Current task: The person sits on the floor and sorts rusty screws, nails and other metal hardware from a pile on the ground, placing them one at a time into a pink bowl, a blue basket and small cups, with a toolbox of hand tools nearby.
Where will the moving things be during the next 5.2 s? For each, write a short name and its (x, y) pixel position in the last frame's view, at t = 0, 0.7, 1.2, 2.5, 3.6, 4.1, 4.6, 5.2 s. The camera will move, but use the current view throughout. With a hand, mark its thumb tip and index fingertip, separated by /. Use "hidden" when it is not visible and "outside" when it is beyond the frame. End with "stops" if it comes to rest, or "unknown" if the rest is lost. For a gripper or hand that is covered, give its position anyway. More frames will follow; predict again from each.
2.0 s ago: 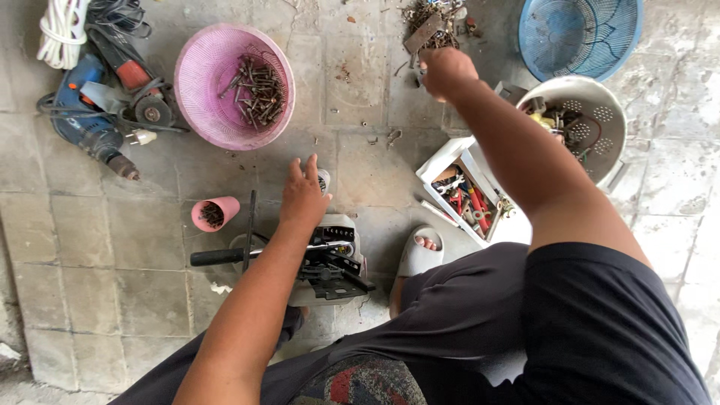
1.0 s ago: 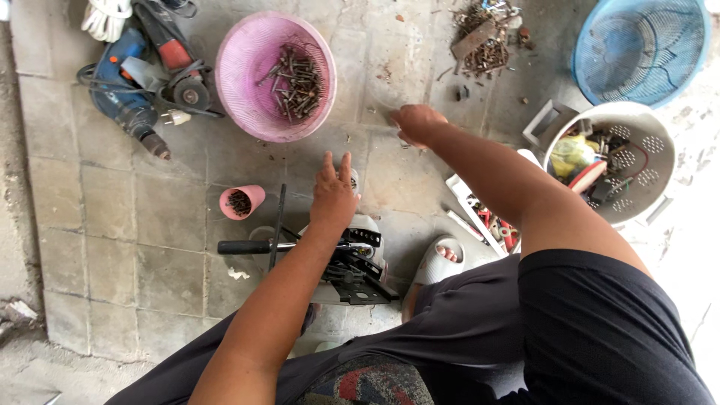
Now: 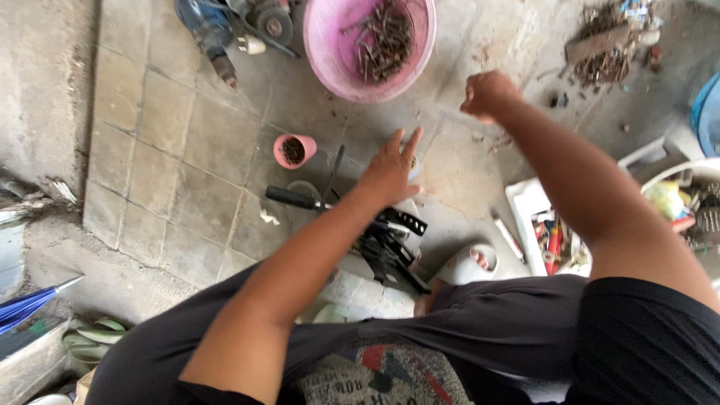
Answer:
left hand: (418, 190)/(416, 127) (439, 191)/(444, 127) (372, 252)/(385, 177) (320, 261)/(332, 182) (360, 239)/(368, 193) (350, 233)/(355, 186) (352, 234)/(360, 191) (433, 204)/(439, 163)
right hand: (462, 111)/(469, 98) (682, 229)/(681, 234) (622, 269)/(637, 260) (517, 235)/(528, 213) (564, 280)/(567, 280) (566, 289)/(573, 271) (558, 283)/(572, 271) (637, 226)/(634, 223)

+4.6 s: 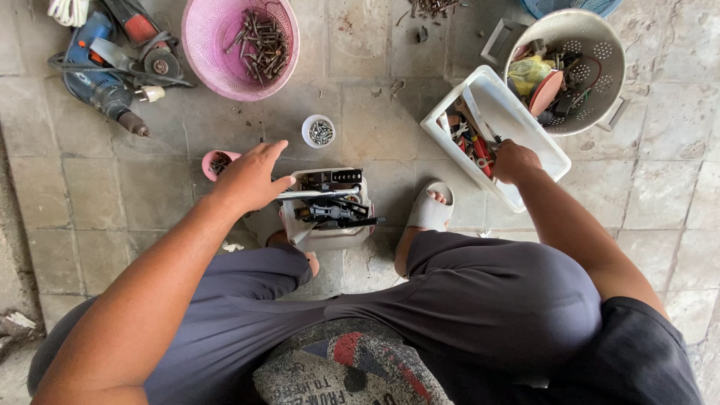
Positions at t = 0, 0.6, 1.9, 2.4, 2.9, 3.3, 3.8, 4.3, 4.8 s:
blue plastic basket: (570, 6) (570, 6) (570, 6) (570, 6) outside outside (341, 22) (327, 20) (326, 30)
left hand: (290, 181)/(282, 140) (356, 134)/(345, 95) (346, 93)/(344, 83) (345, 97)/(344, 84) (350, 131)/(344, 114) (352, 97)/(333, 70) (335, 84)/(326, 42) (296, 61)/(288, 22) (309, 84)/(292, 43)
right hand: (499, 169)/(506, 155) (516, 72)/(515, 74) outside/(529, 11) (586, 13)/(612, 13) outside (431, 23)/(409, 6) (372, 64)/(367, 61) outside outside

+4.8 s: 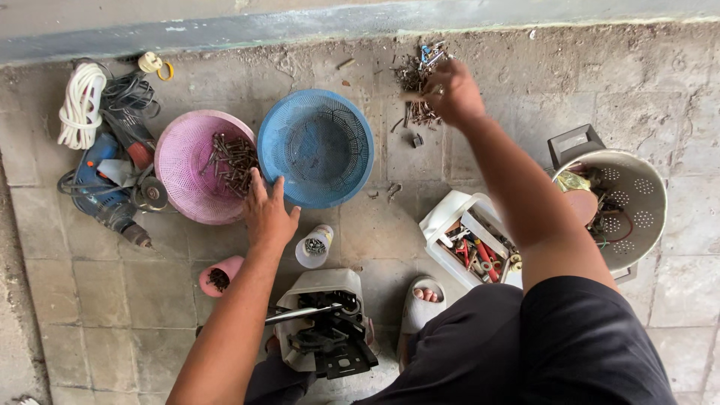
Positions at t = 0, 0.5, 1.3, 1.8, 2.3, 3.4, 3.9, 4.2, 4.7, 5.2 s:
flat rusty rectangular plate: (433, 88) (446, 87) (474, 86) stops
small square metal piece: hidden (431, 89) (357, 141) (316, 155) stops
handful of rusty nails: hidden hidden hidden hidden hidden (450, 83) (357, 136) (312, 173) stops
left hand: (297, 210)/(280, 175) (338, 220)/(315, 190) (329, 212)/(315, 190) (329, 214)/(316, 192) (329, 214)/(317, 193) (327, 215)/(316, 194) (332, 218)/(317, 192) (339, 216)/(319, 193) (334, 212)/(321, 193) (333, 213)/(321, 195)
right hand: (426, 94)/(430, 90) (452, 86)/(453, 70) (364, 147)/(361, 118) (432, 121)/(408, 82) (439, 115)/(417, 87) (445, 95)/(444, 84) (357, 146)/(348, 136) (395, 105)/(390, 91) (439, 123)/(435, 102) (461, 103)/(460, 98)

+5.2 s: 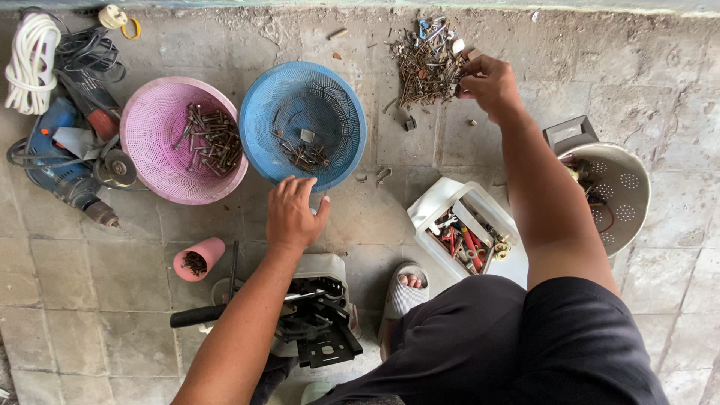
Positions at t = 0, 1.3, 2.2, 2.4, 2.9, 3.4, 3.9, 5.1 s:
small clear cup of screws: (315, 207) (315, 207) (315, 207) (315, 207) (315, 207) (315, 207) (315, 207) (310, 245)
left hand: (325, 198)/(311, 179) (327, 200)/(313, 182) (326, 200)/(314, 182) (325, 200)/(314, 182) (327, 201)/(314, 183) (326, 202)/(316, 184) (324, 202)/(313, 185) (319, 252)/(303, 222)
right hand: (464, 82)/(462, 76) (462, 68)/(459, 44) (436, 69)/(429, 66) (417, 59)/(404, 62) (422, 57)/(416, 54) (436, 71)/(440, 69) (430, 80)/(431, 78) (436, 86)/(434, 83)

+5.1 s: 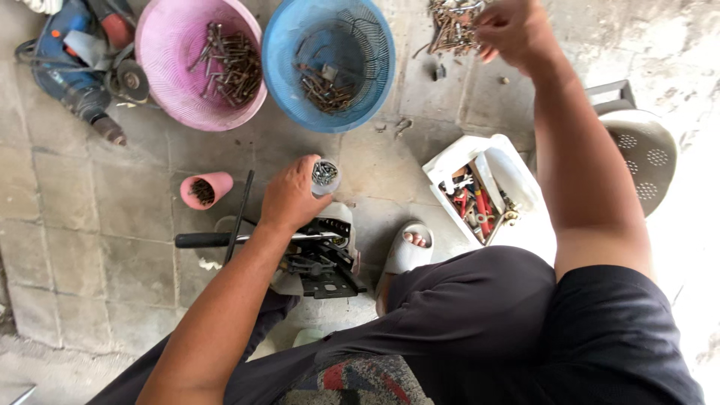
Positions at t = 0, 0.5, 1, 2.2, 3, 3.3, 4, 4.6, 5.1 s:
small clear cup of screws: (324, 177) (358, 170) (376, 161) (379, 154) (380, 151) (382, 148) (381, 144) (369, 151) (371, 147)
left hand: (329, 193)/(316, 159) (366, 188)/(353, 153) (383, 184)/(373, 141) (390, 173)/(372, 134) (392, 169)/(372, 130) (394, 168)/(373, 128) (389, 166)/(375, 129) (380, 166)/(365, 129) (379, 175)/(361, 120)
right hand: (471, 26)/(470, 23) (366, 176)/(358, 166) (484, 39)/(483, 41) (464, 37)/(464, 36) (511, 12)/(509, 7) (471, 1)/(468, 2) (434, 69)/(427, 69) (382, 155)/(377, 150) (396, 128)/(376, 138)

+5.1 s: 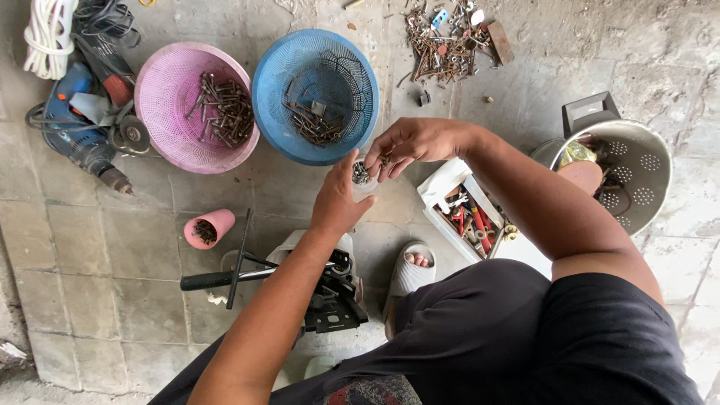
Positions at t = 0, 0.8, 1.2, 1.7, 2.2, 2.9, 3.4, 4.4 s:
left hand: (375, 199)/(353, 148) (334, 244)/(309, 196) (325, 244)/(304, 202) (330, 240)/(311, 201) (328, 244)/(311, 206) (339, 240)/(326, 204) (326, 246)/(316, 213) (329, 201)/(324, 196)
right hand: (385, 158)/(367, 167) (494, 171)/(480, 166) (585, 218)/(573, 218) (554, 228)/(548, 215) (606, 218)/(606, 215) (515, 181)/(510, 175) (538, 210)/(549, 197) (490, 74)/(495, 69)

